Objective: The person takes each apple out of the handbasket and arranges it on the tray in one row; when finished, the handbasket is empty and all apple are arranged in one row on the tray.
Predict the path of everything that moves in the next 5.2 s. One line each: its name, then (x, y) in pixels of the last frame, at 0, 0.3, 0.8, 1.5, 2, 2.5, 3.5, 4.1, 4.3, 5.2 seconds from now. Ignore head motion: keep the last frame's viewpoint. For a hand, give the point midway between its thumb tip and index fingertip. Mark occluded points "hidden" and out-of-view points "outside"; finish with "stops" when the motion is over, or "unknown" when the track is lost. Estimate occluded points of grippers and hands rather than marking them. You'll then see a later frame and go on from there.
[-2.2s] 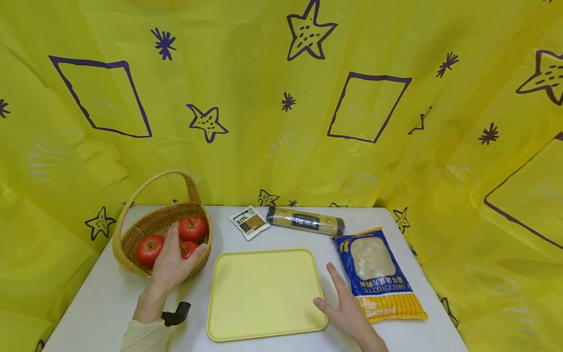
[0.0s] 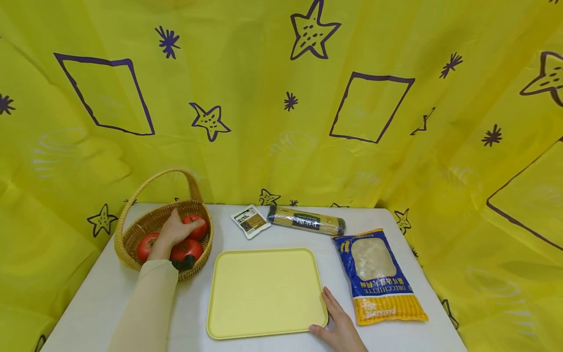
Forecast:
red apple: (194, 228) (195, 228) (195, 226) (192, 221) (192, 212) (207, 210) (251, 226) (277, 245) (283, 251) (300, 273)
left hand: (191, 214) (192, 217) (196, 225) (195, 220) (195, 207) (212, 205) (258, 223) (286, 243) (292, 249) (307, 270)

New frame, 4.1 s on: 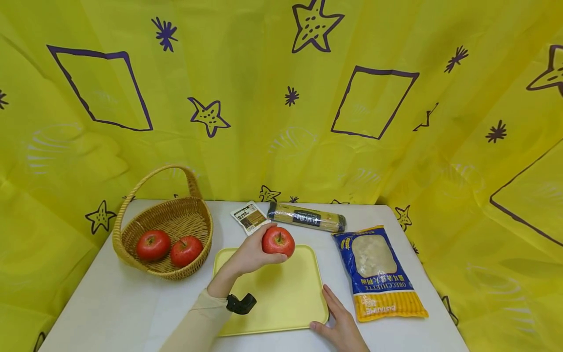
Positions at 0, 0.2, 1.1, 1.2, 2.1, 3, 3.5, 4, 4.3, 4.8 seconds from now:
red apple: (278, 242) (284, 248) (300, 270) (301, 271) (303, 276) (301, 279) stops
left hand: (287, 241) (293, 247) (308, 268) (309, 269) (310, 275) (308, 277) (307, 272) (288, 248) (269, 234) (217, 221)

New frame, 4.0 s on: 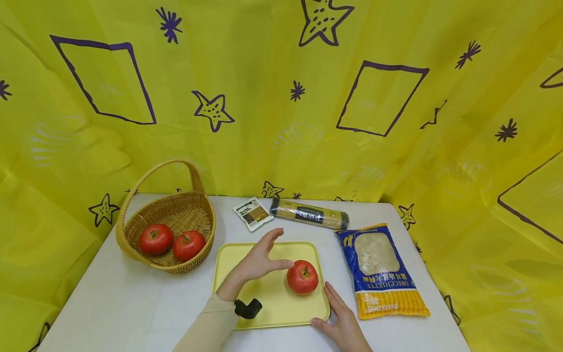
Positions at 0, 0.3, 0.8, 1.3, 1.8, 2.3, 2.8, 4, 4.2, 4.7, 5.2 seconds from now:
red apple: (156, 240) (156, 240) (156, 240) (156, 240) (156, 240) hidden hidden (159, 231) (159, 228) (161, 217) (188, 211)
left hand: (291, 245) (273, 231) (220, 216) (190, 208) (176, 203) (163, 208) (160, 219) (164, 233) (163, 227) (166, 212) (193, 206)

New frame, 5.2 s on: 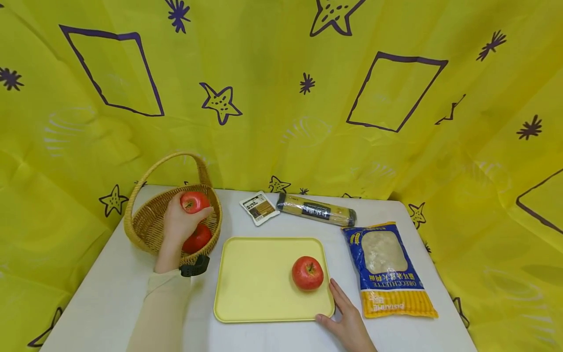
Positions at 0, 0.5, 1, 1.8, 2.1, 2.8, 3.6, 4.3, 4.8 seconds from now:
red apple: (194, 205) (235, 213) (260, 234) (273, 258) (275, 263) (276, 270) stops
left hand: (199, 200) (242, 210) (268, 231) (282, 257) (284, 263) (285, 271) (273, 247) (233, 220) (210, 215)

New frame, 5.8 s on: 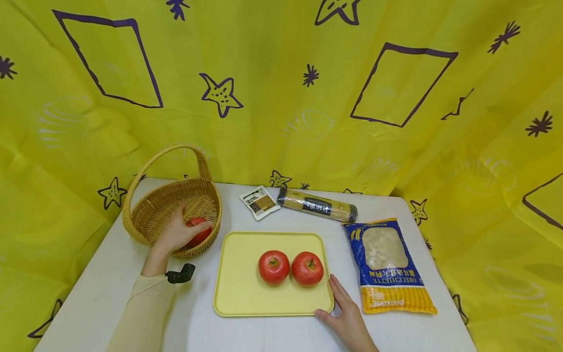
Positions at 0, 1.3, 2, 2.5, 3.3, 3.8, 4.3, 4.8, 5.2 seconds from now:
red apple: (196, 232) (194, 227) (198, 213) (206, 207) (224, 219) (230, 233) (237, 247) (239, 259) (240, 263)
left hand: (199, 213) (199, 223) (202, 206) (212, 201) (232, 214) (239, 229) (246, 243) (249, 256) (250, 261)

